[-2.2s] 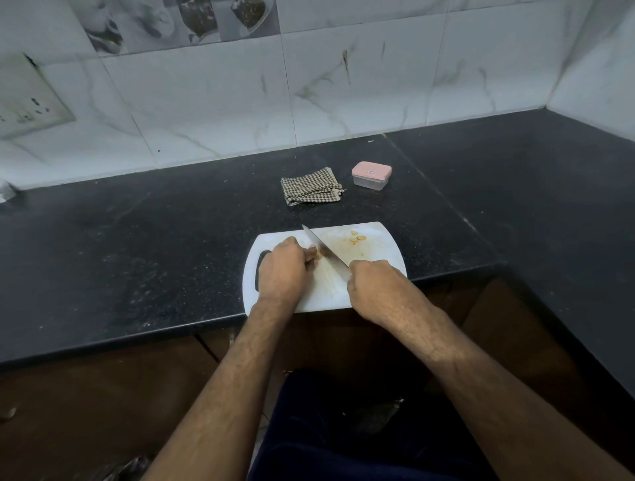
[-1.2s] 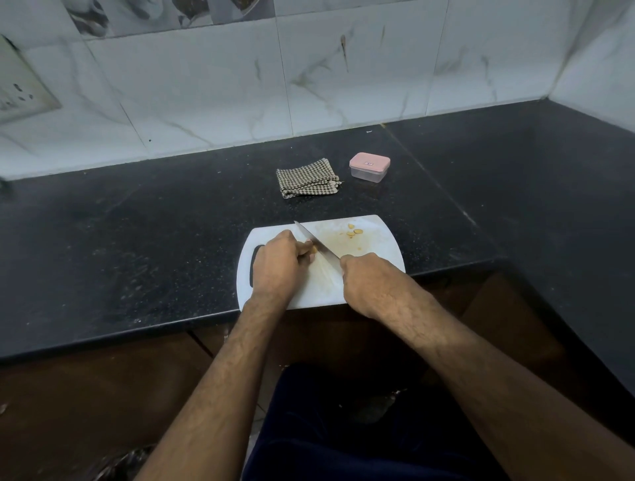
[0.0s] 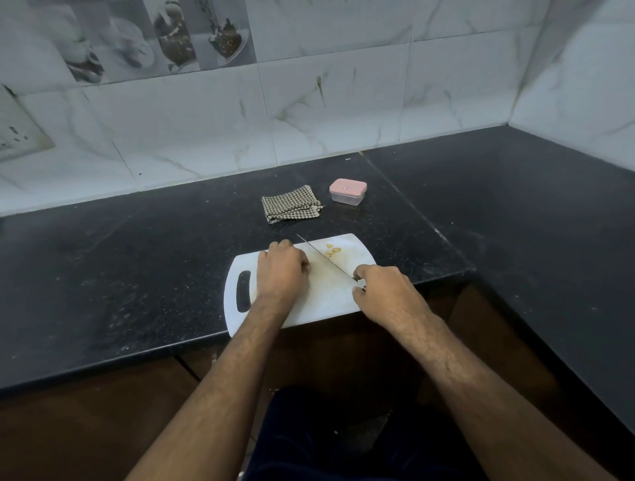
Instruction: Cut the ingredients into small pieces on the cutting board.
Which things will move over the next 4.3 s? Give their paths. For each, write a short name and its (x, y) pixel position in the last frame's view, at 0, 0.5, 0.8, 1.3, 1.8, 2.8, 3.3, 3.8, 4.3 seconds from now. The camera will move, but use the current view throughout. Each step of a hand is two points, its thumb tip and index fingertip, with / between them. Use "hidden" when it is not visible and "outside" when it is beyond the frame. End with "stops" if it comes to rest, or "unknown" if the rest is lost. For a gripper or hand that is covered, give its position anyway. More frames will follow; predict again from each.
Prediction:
kitchen knife: (329, 260) (364, 248) (344, 256) (311, 270) (300, 269) (304, 269) (301, 260) stops
piece of ginger: (302, 263) (321, 246) (300, 248) (290, 273) (287, 271) (289, 273) (287, 272) (287, 273) (278, 272)
left hand: (303, 258)/(304, 259) (326, 240)/(326, 247) (299, 247)/(309, 242) (295, 269)/(289, 265) (293, 275)/(289, 268) (293, 276)/(285, 268) (293, 273)/(285, 276) (296, 279)/(288, 273) (274, 279)/(280, 268)
right hand: (359, 282)/(355, 271) (386, 273)/(384, 270) (368, 280)/(366, 275) (337, 292)/(333, 289) (323, 286)/(321, 285) (332, 288)/(327, 287) (328, 280)/(324, 275) (333, 278)/(330, 285) (326, 280)/(323, 286)

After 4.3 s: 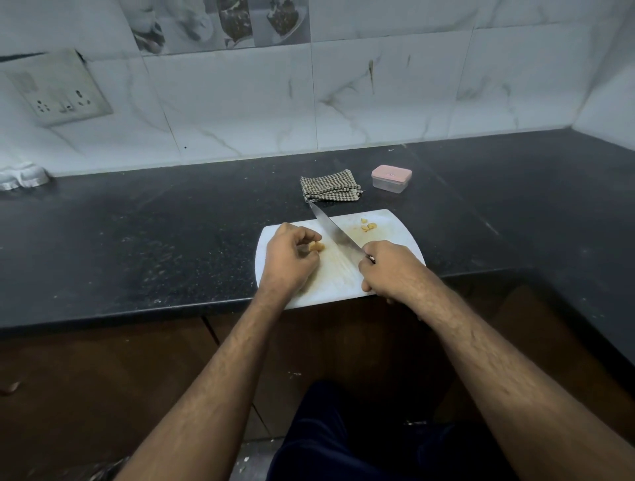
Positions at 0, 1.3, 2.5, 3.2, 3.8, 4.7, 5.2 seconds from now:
kitchen knife: (340, 237) (345, 240) (326, 227) (334, 225) (332, 225) stops
piece of ginger: (315, 246) (318, 246) (324, 248) (329, 241) stops
left hand: (310, 253)/(317, 241) (336, 256)/(323, 239) (325, 246)/(325, 245) (330, 238)/(329, 233) stops
right hand: (366, 257)/(362, 264) (369, 259)/(366, 265) (346, 243)/(351, 252) (354, 236)/(352, 240) (355, 239)/(351, 242) (355, 239)/(352, 243) (354, 245)/(349, 244)

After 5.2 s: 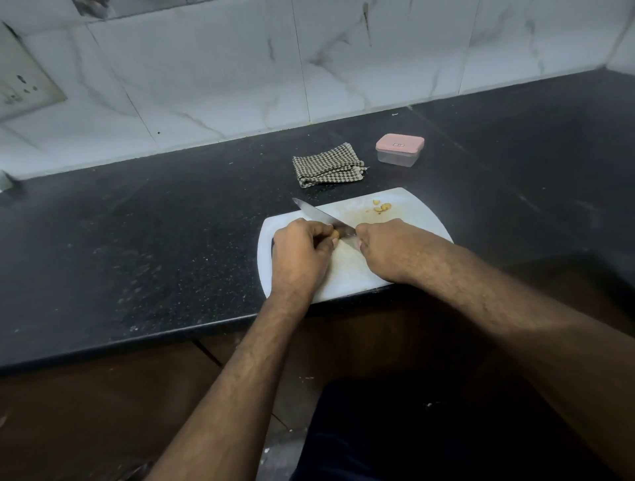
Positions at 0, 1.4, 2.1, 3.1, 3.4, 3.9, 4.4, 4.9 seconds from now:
left hand: (333, 233)/(334, 224) (328, 237)/(331, 235) stops

